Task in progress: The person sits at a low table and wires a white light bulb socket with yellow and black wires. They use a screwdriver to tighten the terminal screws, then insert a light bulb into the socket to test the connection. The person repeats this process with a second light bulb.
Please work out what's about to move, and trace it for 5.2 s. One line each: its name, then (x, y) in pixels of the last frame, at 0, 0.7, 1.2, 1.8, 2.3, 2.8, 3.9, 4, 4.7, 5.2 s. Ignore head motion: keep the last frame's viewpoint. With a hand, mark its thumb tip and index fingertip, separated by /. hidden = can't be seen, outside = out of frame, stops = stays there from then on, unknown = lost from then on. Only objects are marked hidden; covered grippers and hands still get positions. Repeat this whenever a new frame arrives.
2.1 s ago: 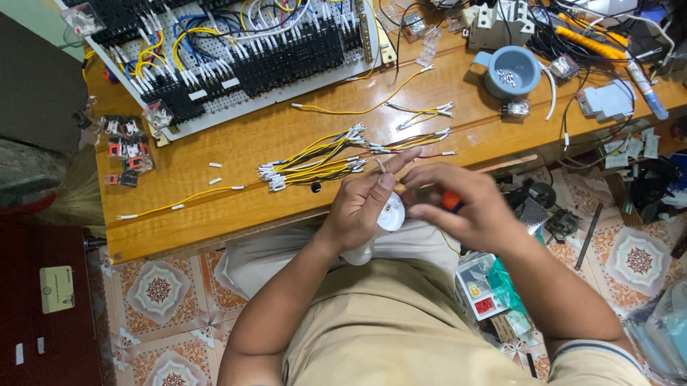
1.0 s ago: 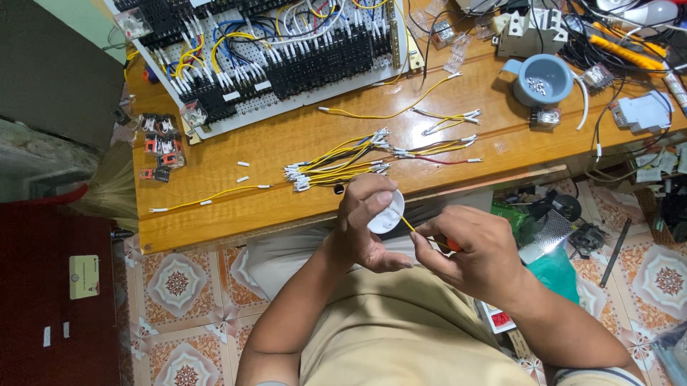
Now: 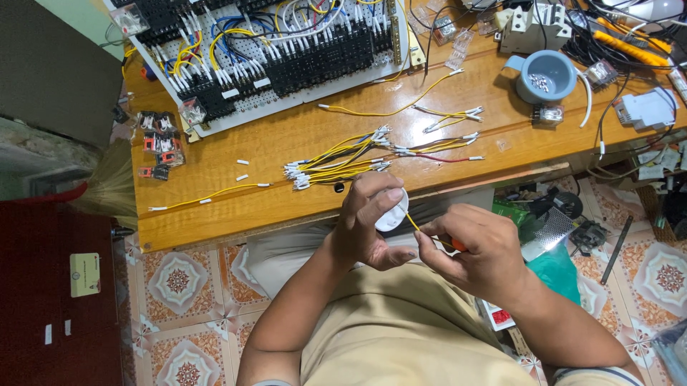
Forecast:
orange and blue screwdriver: (458, 244) (459, 246) (459, 241) (460, 239) (465, 237) (455, 234) (459, 236) (458, 236) (513, 218) (466, 225)
yellow wire: (412, 222) (412, 223) (413, 219) (414, 219) (417, 216) (413, 218) (417, 220) (418, 221) (440, 228) (441, 232)
left hand: (420, 258)/(401, 200) (420, 248)/(404, 186) (412, 250)/(392, 188) (412, 250)/(394, 193) (411, 237)/(401, 190) (404, 212)/(404, 189) (408, 211)/(409, 196) (410, 213)/(414, 200) (401, 204)/(389, 177) (406, 204)/(397, 173)
right hand: (420, 230)/(426, 235) (421, 230)/(427, 236) (421, 227)/(428, 231) (423, 225)/(429, 231) (427, 224)/(436, 230) (419, 221)/(425, 227) (423, 222)/(426, 226) (423, 222)/(425, 224) (508, 240)/(535, 225) (488, 268)/(540, 244)

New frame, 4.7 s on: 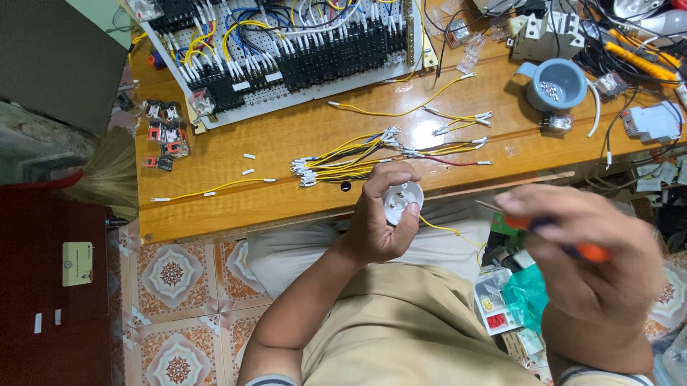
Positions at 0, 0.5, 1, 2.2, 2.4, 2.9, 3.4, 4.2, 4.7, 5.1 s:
white bulb socket with light bulb: (403, 203) (408, 203) (408, 203) (423, 207) (413, 207) (403, 215) (397, 236) (380, 214) (390, 226) (403, 234)
orange and blue screwdriver: (528, 223) (484, 228) (487, 233) (485, 221) (481, 218) (476, 227) (471, 244) (451, 208) (454, 204) (449, 194)
yellow wire: (451, 231) (453, 234) (457, 236) (464, 252) (460, 252) (458, 271) (451, 287) (392, 284) (392, 293) (398, 299)
left hand: (412, 205)/(403, 177) (417, 205)/(411, 174) (417, 206)/(415, 175) (427, 211)/(432, 173) (417, 211)/(421, 175) (411, 213)/(419, 181) (409, 233)/(422, 196) (343, 178)/(404, 148) (360, 201)/(424, 157) (381, 206)/(442, 163)
right hand: (522, 245)/(551, 231) (505, 272)/(560, 250) (503, 277)/(557, 269) (503, 254)/(486, 210) (521, 250)/(489, 215) (489, 261)/(491, 218) (481, 249)/(499, 227) (469, 212)/(477, 190) (473, 215)/(475, 180) (479, 202)/(466, 181)

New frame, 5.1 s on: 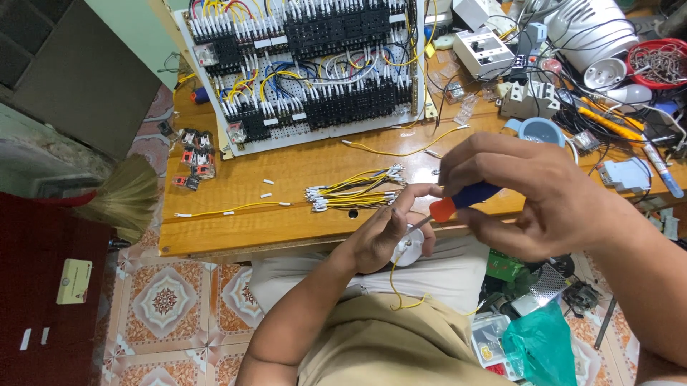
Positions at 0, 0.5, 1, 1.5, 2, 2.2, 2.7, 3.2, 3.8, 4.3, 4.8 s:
white bulb socket with light bulb: (407, 246) (409, 245) (420, 241) (412, 233) (415, 219) (415, 219) (413, 220) (402, 224) (469, 211) (463, 269) (447, 244)
orange and blue screwdriver: (447, 208) (448, 203) (476, 198) (662, 247) (678, 102) (619, 47) outside outside outside (590, 273) (534, 264)
yellow wire: (400, 303) (401, 303) (409, 289) (434, 294) (431, 286) (430, 287) (428, 286) (405, 283) (460, 273) (444, 307) (454, 298)
black wire: hidden hidden hidden hidden hidden hidden hidden hidden outside (604, 288) (489, 271)
left hand: (391, 215)/(440, 191) (391, 202)/(449, 191) (406, 191)/(460, 190) (412, 245)/(429, 197) (416, 227)/(420, 190) (416, 227)/(420, 190) (413, 229)/(420, 190) (402, 206)/(425, 205) (460, 170)/(486, 152) (476, 261)/(502, 255) (465, 241)/(469, 225)
right hand: (470, 216)/(460, 197) (467, 204)/(452, 175) (496, 203)/(483, 175) outside (653, 102)/(657, 95) (614, 61)/(616, 31) outside outside outside (549, 280)/(540, 249) (494, 250)/(497, 247)

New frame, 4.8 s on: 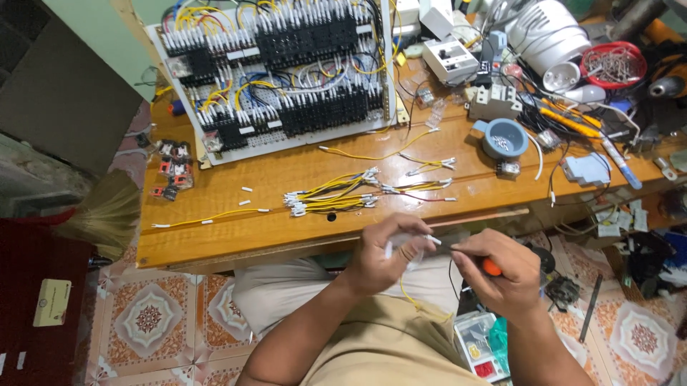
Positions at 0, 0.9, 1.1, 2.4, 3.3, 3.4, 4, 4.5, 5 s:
white bulb socket with light bulb: (408, 253) (414, 263) (412, 262) (403, 241) (401, 240) (401, 240) (404, 233) (402, 232) (386, 227)
orange and blue screwdriver: (492, 267) (456, 268) (458, 270) (464, 265) (445, 263) (446, 261) (447, 259) (445, 266) (511, 285)
yellow wire: (416, 306) (420, 305) (417, 307) (417, 252) hidden hidden (453, 295) (439, 278) (425, 261)
black wire: (451, 277) (429, 283) (428, 285) (436, 283) (421, 259) (425, 262) (445, 284) (435, 285) (425, 277)
left hand: (425, 248)/(428, 232) (421, 244)/(428, 244) (421, 246)/(427, 247) (420, 264)/(405, 222) (420, 257)/(408, 225) (419, 255)/(407, 225) (415, 254)/(405, 223) (404, 241)/(399, 216) (388, 239)/(384, 212)
right hand: (454, 256)/(456, 253) (424, 256)/(428, 256) (423, 258)/(429, 257) (427, 254)/(428, 254) (416, 250)/(419, 253) (417, 248)/(419, 251) (422, 242)/(418, 244) (419, 249)/(412, 244) (500, 326)/(546, 300)

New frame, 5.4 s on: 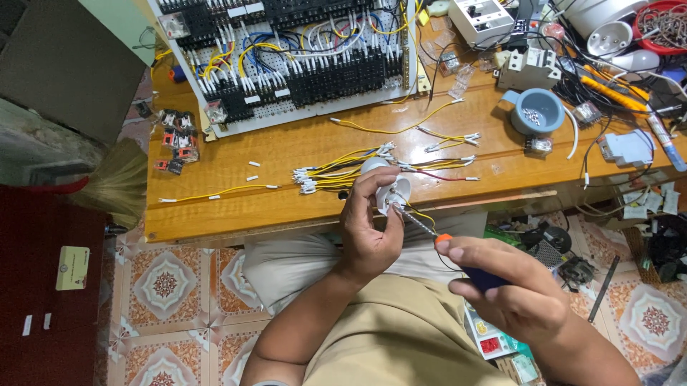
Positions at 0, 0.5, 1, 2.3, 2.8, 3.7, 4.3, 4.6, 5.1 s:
white bulb socket with light bulb: (391, 193) (384, 187) (373, 180) (381, 181) (399, 198) (379, 179) (373, 186) (365, 200) (370, 208)
orange and blue screwdriver: (448, 247) (429, 245) (426, 236) (422, 243) (474, 234) (572, 201) (456, 197) (443, 211) (430, 249)
yellow wire: (425, 219) (416, 212) (416, 235) (401, 209) (437, 255) (413, 239) (400, 241) (350, 270) (357, 288)
black wire: (442, 261) (409, 213) (401, 202) hidden (432, 267) (400, 220) (416, 260) (348, 259) (366, 271)
left hand: (396, 208)/(392, 178) (392, 199)/(383, 168) (382, 193)/(369, 159) (383, 204)/(386, 163) (416, 222)/(410, 184) (357, 186)/(366, 153) (344, 176)/(358, 169) (345, 181)/(358, 172) (359, 189)/(359, 180)
right hand: (453, 293)/(506, 301) (439, 285)/(467, 292) (438, 267)/(441, 241) (431, 261)/(439, 247) (492, 258)/(512, 224) (566, 215)/(619, 170) (485, 200)/(463, 195) (436, 226)/(430, 204) (384, 247)/(396, 210)

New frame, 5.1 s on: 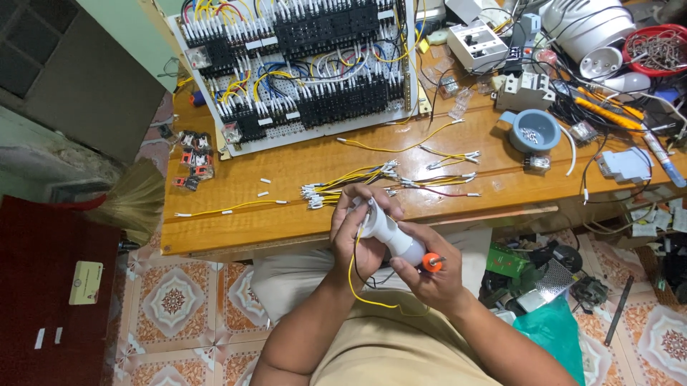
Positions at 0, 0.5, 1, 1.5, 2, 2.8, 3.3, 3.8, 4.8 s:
white bulb socket with light bulb: (375, 222) (375, 231) (366, 220) (385, 240) (389, 250) (378, 210) (392, 210) (404, 204) (421, 175)
orange and blue screwdriver: (433, 262) (438, 243) (429, 241) (408, 257) (410, 265) (527, 179) (510, 168) stops
yellow wire: (363, 299) (357, 306) (373, 301) (387, 325) (386, 340) (424, 279) (436, 284) (461, 279) (491, 177)
black wire: (371, 283) (365, 283) (381, 277) (381, 287) (379, 293) (388, 280) (383, 278) (398, 270) (442, 171)
left hand: (364, 204)/(364, 196) (367, 213)/(370, 214) (328, 198)/(367, 200) (350, 215)/(408, 227) (364, 221)/(412, 244) (370, 227)/(373, 182) (400, 230)/(390, 183) (421, 227)/(401, 181) (411, 175)/(435, 144)
right hand: (389, 260)/(400, 224) (422, 244)/(392, 228) (392, 251)/(396, 217) (386, 249)/(392, 230) (388, 262)/(398, 254) (519, 185)/(539, 174) (503, 174)/(517, 166) (474, 222)/(478, 190) (459, 166)/(457, 163)

